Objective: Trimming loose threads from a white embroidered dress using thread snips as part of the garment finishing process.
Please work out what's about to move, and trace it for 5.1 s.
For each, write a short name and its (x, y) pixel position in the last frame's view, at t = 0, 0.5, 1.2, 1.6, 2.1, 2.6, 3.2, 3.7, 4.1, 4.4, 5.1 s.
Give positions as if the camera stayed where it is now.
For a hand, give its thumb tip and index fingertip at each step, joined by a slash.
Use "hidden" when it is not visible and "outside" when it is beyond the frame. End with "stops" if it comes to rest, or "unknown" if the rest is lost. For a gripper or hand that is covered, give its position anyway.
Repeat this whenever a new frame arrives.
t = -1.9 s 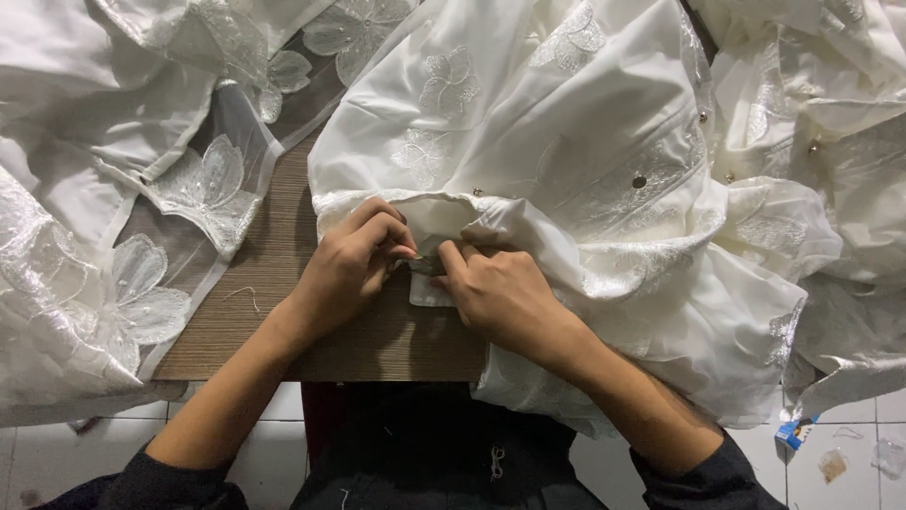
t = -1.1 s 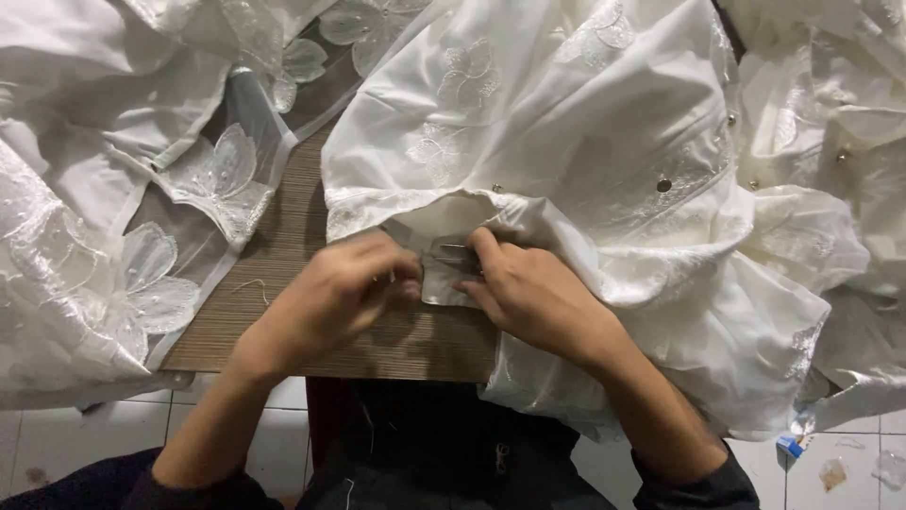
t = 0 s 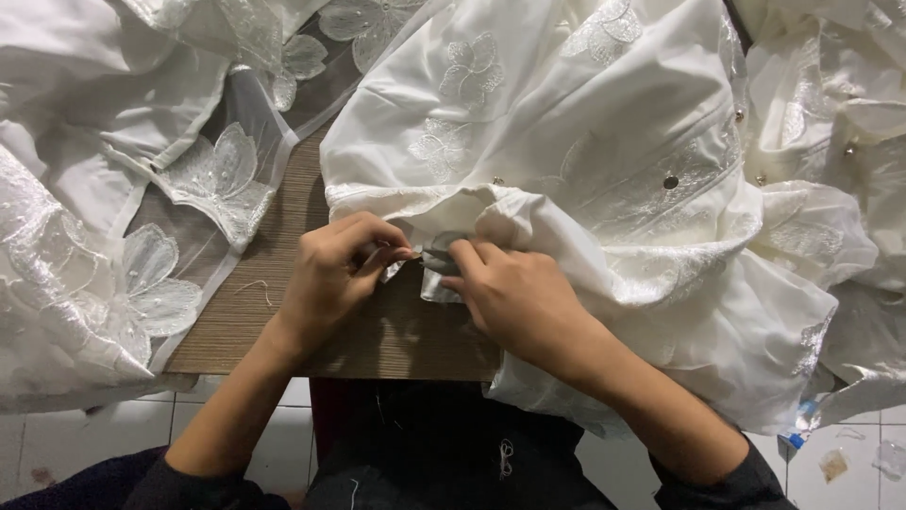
metal thread snips: (442, 259) (427, 259) (446, 238) (426, 249) (425, 243) (450, 221) (438, 268) (444, 273) (434, 269) (438, 264) (444, 269)
left hand: (410, 246)/(409, 247) (404, 242)/(399, 240) (384, 262)/(395, 246) (384, 231)/(394, 230) (389, 296)/(381, 297) (343, 202)/(357, 217) (358, 241)/(367, 227) (365, 243)/(372, 234) (379, 250)/(381, 245) (374, 251)/(378, 242) (378, 249)/(386, 244)
right hand: (451, 280)/(459, 260) (433, 271)/(447, 264) (436, 244)/(447, 236) (431, 265)/(440, 247) (428, 254)/(437, 248) (439, 237)/(449, 213) (429, 282)/(434, 259) (435, 283)/(439, 266) (433, 276)/(429, 258) (437, 270)/(431, 259) (432, 286)/(441, 262)

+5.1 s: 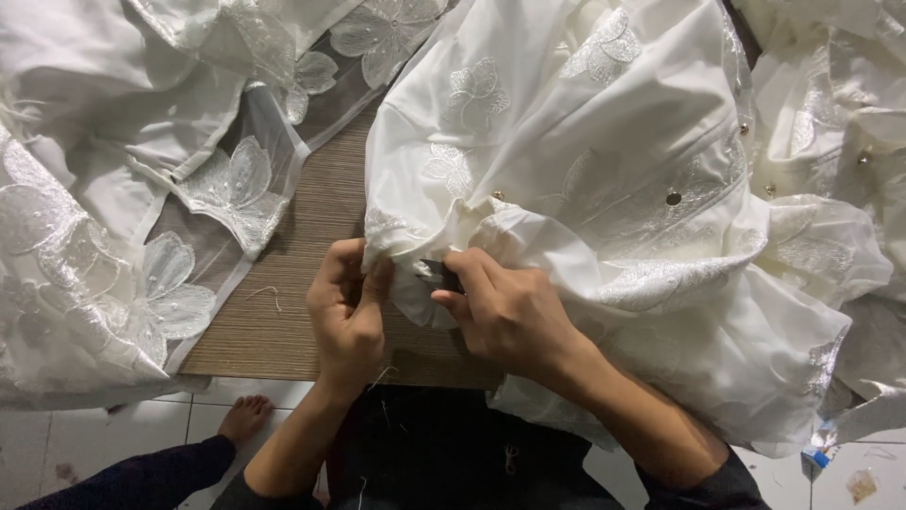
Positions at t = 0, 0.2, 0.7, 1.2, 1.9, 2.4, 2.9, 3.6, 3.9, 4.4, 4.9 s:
metal thread snips: (446, 276) (443, 275) (444, 269) (449, 271) (471, 331) (463, 274) (458, 267) (506, 306) (498, 300) (495, 285) (495, 319)
left hand: (382, 256)/(390, 252) (390, 259)/(394, 249) (393, 257)/(401, 250) (398, 257)/(403, 251) (427, 272)/(394, 236) (413, 267)/(379, 234) (417, 262)/(385, 230) (339, 233)/(333, 251) (406, 295)/(403, 299) (447, 295)/(445, 275) (400, 262)/(408, 252)
right hand: (434, 293)/(444, 269) (439, 288)/(442, 270) (444, 280)/(438, 275) (445, 280)/(444, 273) (449, 278)/(433, 277) (448, 283)/(459, 263) (450, 273)/(459, 281) (484, 315)/(480, 286) (500, 309)/(477, 282) (492, 296)/(479, 264) (480, 330)/(472, 296)

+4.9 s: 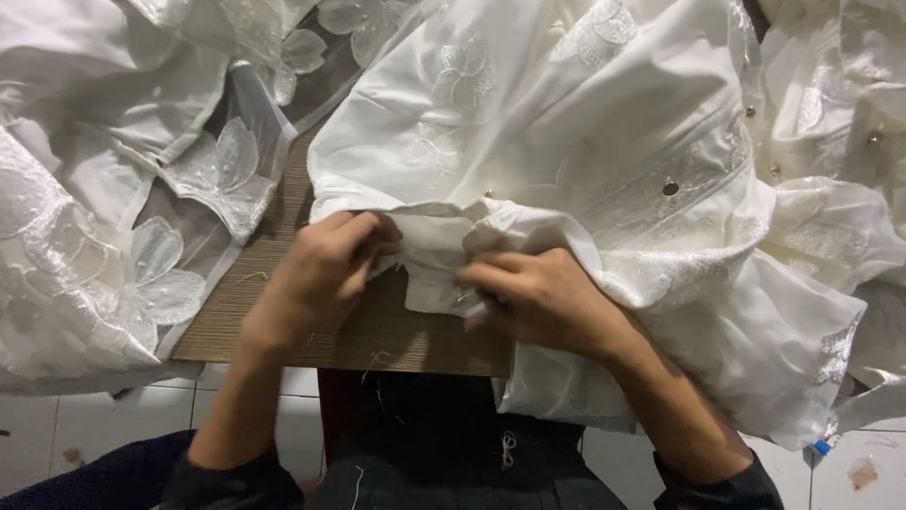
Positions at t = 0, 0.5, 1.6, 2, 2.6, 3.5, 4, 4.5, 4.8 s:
metal thread snips: (484, 306) hidden (468, 239) (445, 239) (445, 235) (435, 236) stops
left hand: (388, 249)/(396, 238) (384, 253)/(409, 236) (424, 254)/(429, 238) (409, 253)/(419, 236) (413, 253)/(420, 238) (416, 234)/(395, 244) (412, 229)/(400, 236) (413, 230)/(404, 233) (412, 231)/(404, 230)
right hand: (469, 317)/(460, 282) (530, 231)/(516, 223) (468, 258)/(476, 225) (446, 250)/(447, 222) (443, 240)/(453, 238) (444, 246)/(462, 240) stops

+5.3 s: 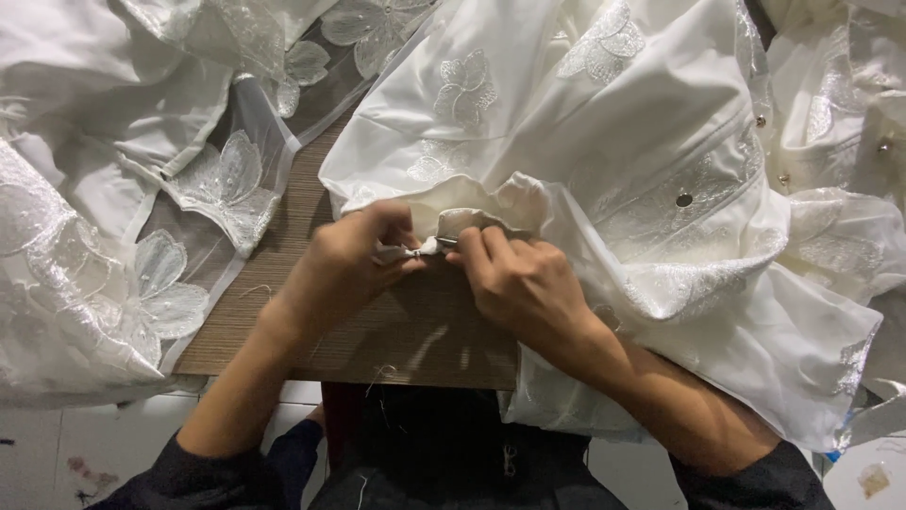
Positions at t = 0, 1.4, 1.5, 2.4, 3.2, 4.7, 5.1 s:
metal thread snips: (447, 244) (437, 257) (437, 259) (499, 335) (484, 345) (501, 370) (489, 357)
left hand: (420, 255)/(409, 222) (407, 240)/(402, 209) (414, 272)/(405, 221) (391, 237)/(383, 204) (434, 274)/(441, 271) (366, 216)/(360, 193) (399, 258)/(384, 254)
right hand: (458, 253)/(473, 250) (440, 273)/(460, 264) (439, 282)/(454, 264) (536, 320)/(491, 276) (510, 327)/(459, 302) (488, 369)/(496, 339) (513, 365)/(481, 323)

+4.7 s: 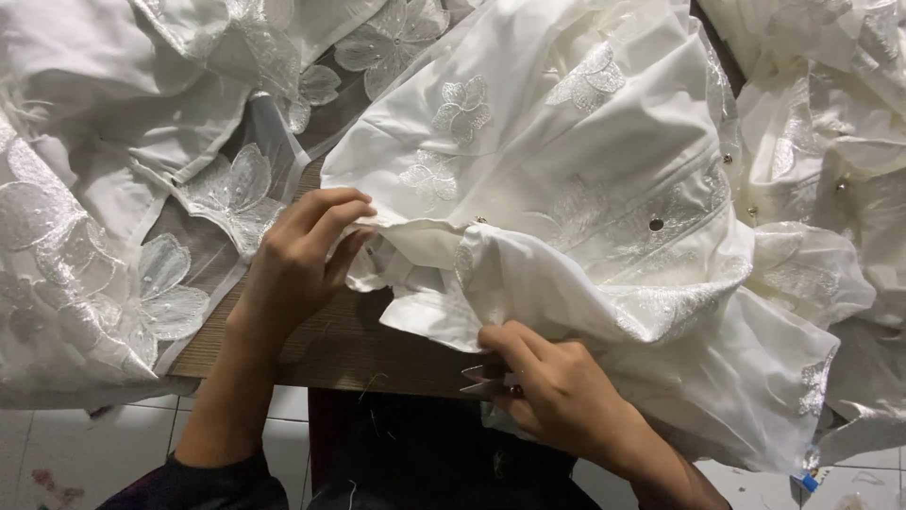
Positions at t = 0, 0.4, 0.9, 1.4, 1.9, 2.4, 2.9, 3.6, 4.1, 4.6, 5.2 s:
white embroidered dress: (578, 227) (578, 229) (576, 231) (590, 228) (602, 293) (596, 302) (580, 312) (607, 366) (546, 288) (541, 281) (553, 269)
metal thread snips: (491, 381) (479, 370) (478, 354) (554, 315) (639, 224) (695, 100) (874, 478) (709, 423) (610, 390) (624, 293) (635, 304)
left hand: (371, 230)/(367, 209) (399, 271)/(386, 267) (403, 281)/(391, 270) (464, 455)/(414, 433) (491, 497)/(468, 487) (385, 462)/(402, 433) (525, 336)/(557, 337) outside/(582, 427) (421, 310)/(409, 256) (433, 297)/(389, 268) (539, 325)/(538, 303)
right hand: (479, 380)/(487, 350) (502, 379)/(474, 336) (492, 372)/(462, 316) (541, 311)/(521, 276) (603, 204)/(608, 142) (709, 69)/(649, 95) (772, 435)/(820, 405) (774, 402)/(752, 437) (530, 438)/(541, 340) (590, 278)/(585, 279) (567, 307)/(547, 303)

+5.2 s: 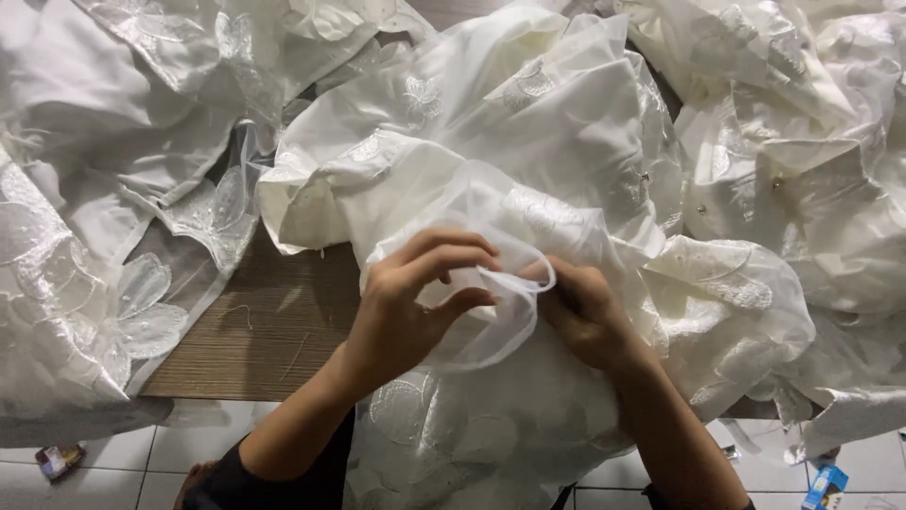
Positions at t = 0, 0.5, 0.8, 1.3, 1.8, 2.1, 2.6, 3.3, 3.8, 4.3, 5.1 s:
white embroidered dress: (510, 248) (505, 253) (512, 248) (511, 247) (515, 247) (517, 246) (515, 248) (518, 249) (543, 257) (587, 250) (571, 229)
metal thread snips: (590, 280) (598, 285) (528, 287) (509, 287) (525, 278) (519, 277) (511, 285) (540, 309) hidden hidden (709, 191)
left hand: (497, 295)/(492, 268) (495, 292)/(494, 288) (499, 301)/(498, 290) (492, 292)/(492, 283) (496, 291)/(491, 283) (496, 293)/(495, 283) (492, 289)/(497, 281) (489, 304)/(502, 295) (319, 132)/(274, 119) (504, 358)/(509, 290) (480, 79)/(485, 88)
right hand: (529, 290)/(511, 288) (566, 304)/(566, 271) (522, 304)/(515, 291) (507, 295)/(518, 287) (510, 284)/(526, 277) (505, 285)/(520, 275) (502, 296)/(518, 281) (486, 344)/(489, 279) (781, 419)/(791, 421) (825, 326)/(860, 350) (644, 170)/(643, 151)

